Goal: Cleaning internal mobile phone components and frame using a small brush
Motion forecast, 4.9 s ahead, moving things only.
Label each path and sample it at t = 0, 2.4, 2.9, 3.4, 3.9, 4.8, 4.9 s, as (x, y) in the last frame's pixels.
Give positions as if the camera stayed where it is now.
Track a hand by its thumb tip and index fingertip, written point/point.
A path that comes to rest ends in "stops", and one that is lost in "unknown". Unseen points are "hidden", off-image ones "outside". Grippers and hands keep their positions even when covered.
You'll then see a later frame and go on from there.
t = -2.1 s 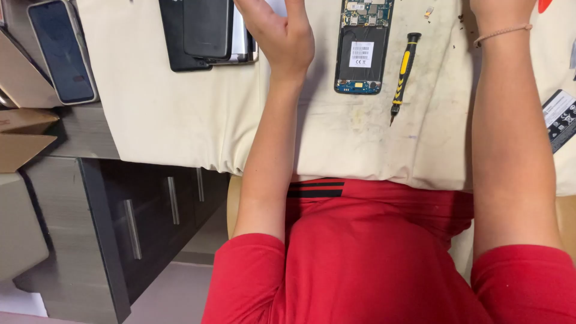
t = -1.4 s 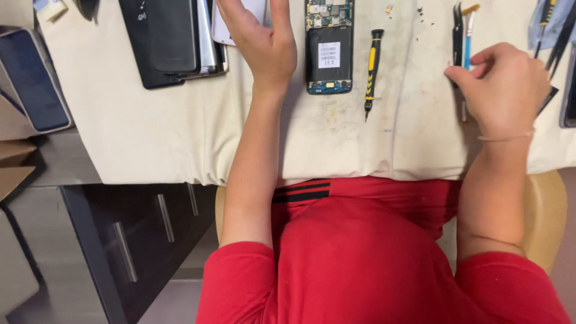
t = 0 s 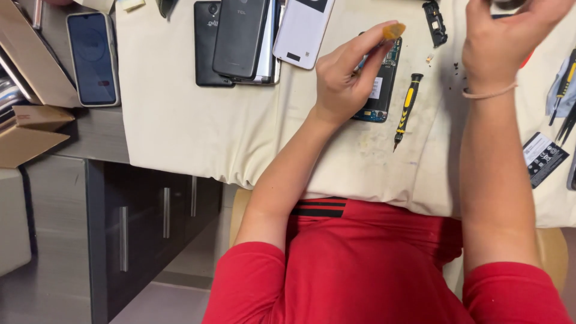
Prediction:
blue double-ended brush: (371, 52) (391, 50) (389, 50) (377, 67) (436, 69) (422, 69) (435, 74)
narrow black speaker cover: (435, 23) (435, 23) (435, 23) (435, 23) (435, 23) (400, 62) (399, 57)
left hand: (383, 42)/(389, 28) (394, 47)/(394, 31) (390, 47)/(391, 31) (380, 45)/(371, 27) (372, 31)/(381, 32) (393, 56)/(407, 46) (393, 56)/(404, 43)

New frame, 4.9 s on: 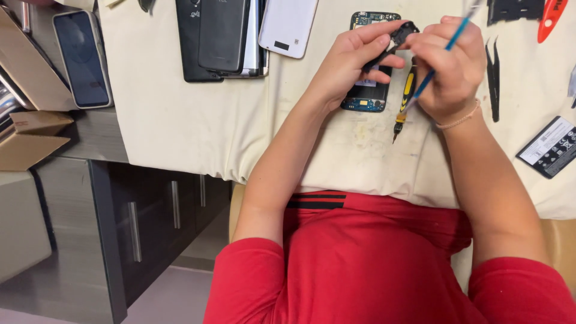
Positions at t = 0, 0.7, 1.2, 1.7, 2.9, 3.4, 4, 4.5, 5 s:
blue double-ended brush: (444, 54) (478, 81) (481, 86) (493, 79) (494, 79) (470, 90) (467, 82) (461, 83) (450, 92)
narrow black speaker cover: (392, 44) (401, 53) (401, 59) (406, 62) (418, 53) (405, 52) (387, 50) (386, 53) (378, 53)
left hand: (391, 39)/(404, 23) (403, 54)/(414, 29) (403, 59)/(415, 39) (407, 60)/(419, 42) (408, 68)/(422, 35) (400, 48)/(413, 22) (372, 26)/(402, 23) (370, 28)/(389, 31) (365, 28)/(380, 32)
right hand: (426, 51)/(416, 48) (441, 41)/(430, 31) (437, 46)/(427, 48) (441, 42)/(428, 44) (444, 41)/(431, 44) (415, 57)/(415, 49) (407, 60)/(405, 59) (404, 60)/(400, 69) (404, 62)/(396, 63)

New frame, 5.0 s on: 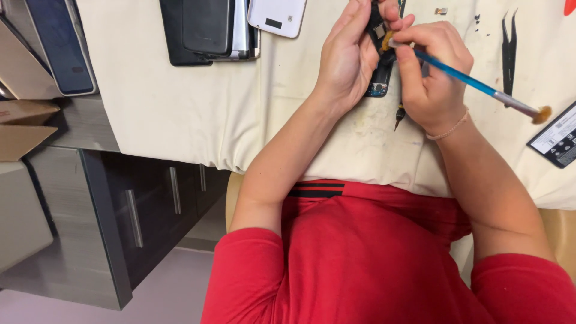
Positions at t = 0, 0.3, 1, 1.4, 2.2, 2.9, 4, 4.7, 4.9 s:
blue double-ended brush: (459, 76) (456, 78) (440, 92) (448, 87) (460, 80) (515, 70) (473, 97) (503, 76) (513, 62)
narrow black speaker cover: (380, 31) (379, 31) (376, 29) (370, 33) (396, 43) (410, 48) (407, 30) (416, 46) (413, 39)
left hand: (365, 2)/(383, 6) outside/(382, 11) (357, 4)/(373, 9) outside/(368, 10) (392, 10)/(420, 7) (417, 39)/(436, 9) (405, 19)/outside (423, 35)/(443, 7) (413, 24)/outside
right hand: (409, 41)/(400, 43) (402, 44)/(392, 48) (398, 49)/(386, 50) (400, 47)/(389, 51) (410, 37)/(396, 45) (453, 22)/(434, 29) (419, 50)/(405, 59) (451, 25)/(434, 31) (465, 16)/(451, 27)

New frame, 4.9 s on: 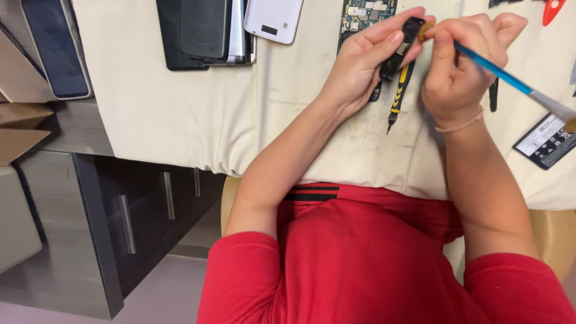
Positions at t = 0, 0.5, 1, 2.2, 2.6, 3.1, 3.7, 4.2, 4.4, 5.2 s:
blue double-ended brush: (495, 69) (502, 67) (479, 87) (479, 88) (497, 66) (431, 94) (438, 98) (439, 103) (420, 106) (458, 90)
narrow black speaker cover: (401, 48) (372, 57) (379, 72) (388, 83) (377, 72) (366, 66) (367, 71) (361, 58) (361, 56) (375, 75)
left hand: (402, 33)/(417, 8) (354, 2)/(402, 21) (397, 23)/(389, 75) (397, 28)/(402, 78) (384, 14)/(425, 52) (380, 13)/(423, 46) (380, 10)/(434, 39) (358, 2)/(417, 9) outside/(418, 9) (353, 25)/(419, 74)
right hand: (449, 26)/(436, 37) (450, 35)/(444, 23) (413, 51)/(403, 51) (418, 58)/(404, 58) (442, 44)/(431, 38) (375, 72)/(368, 83) (378, 72)/(372, 78) (379, 75)/(370, 79) (368, 83)/(360, 90) (404, 57)/(391, 61)

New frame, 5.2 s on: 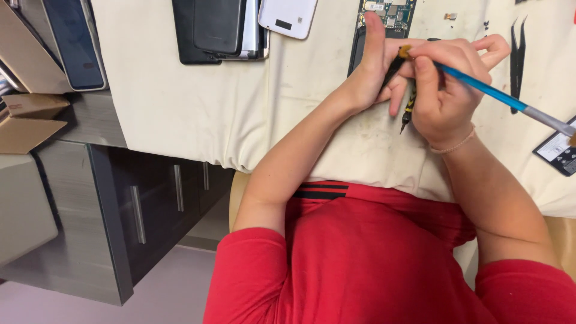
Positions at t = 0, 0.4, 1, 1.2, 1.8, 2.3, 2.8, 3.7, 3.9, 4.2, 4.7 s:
blue double-ended brush: (483, 87) (491, 85) (418, 95) (446, 98) (437, 131) (402, 122) (394, 123) (394, 119) (399, 116) (396, 121) (411, 122)
narrow black speaker cover: (393, 70) (395, 70) (385, 71) (403, 48) (379, 75) (377, 90) (374, 93) (374, 92) (374, 91) (376, 90) (383, 82)
opened phone with exposed circuit board: (380, 38) (380, 38) (380, 38) (380, 38) (380, 38) (380, 38) (377, 50) (377, 52) (377, 52) (380, 49) (397, 41)
left hand: (373, 17)/(440, 69) (379, 22)/(418, 77) (384, 9)/(413, 54) (389, 42)/(394, 44) (362, 79)/(356, 95) (359, 92)/(342, 105) (359, 98)/(356, 81) (355, 98)/(356, 85) (357, 95)/(354, 88) (363, 85)/(349, 59) (380, 79)/(372, 62)
right hand: (426, 51)/(412, 56) (429, 52)/(416, 53) (393, 59)/(417, 65) (418, 43)/(454, 44) (449, 101)/(431, 95) (389, 93)/(408, 96) (388, 96)/(404, 102) (384, 99)/(404, 99) (389, 93)/(407, 99) (398, 88)/(398, 99) (395, 90)/(409, 99)

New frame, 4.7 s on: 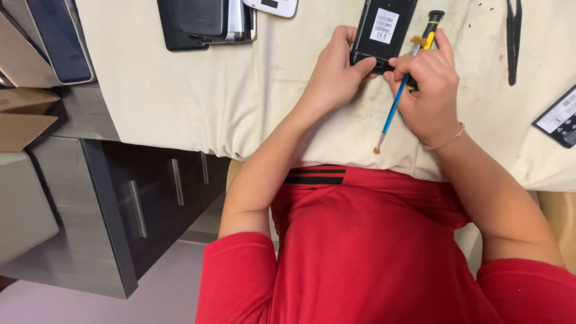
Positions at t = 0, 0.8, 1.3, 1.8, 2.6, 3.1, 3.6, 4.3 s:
blue double-ended brush: (398, 95) (455, 97) stops
narrow black speaker cover: (374, 64) outside outside (409, 14) (398, 20) (390, 40) (370, 69) (370, 69)
opened phone with exposed circuit board: (386, 18) outside outside outside outside outside (374, 18) (375, 10)
square black motherboard cover: hidden outside outside outside outside outside outside (376, 21)
left hand: (372, 61)/(363, 44) outside (399, 2)/outside (402, 19)/(401, 10) (392, 16)/(378, 66) outside (364, 31)/(344, 39) outside
right hand: (387, 71)/(401, 80) outside outside outside (420, 12)/(400, 25) (409, 26)/(403, 52) unknown

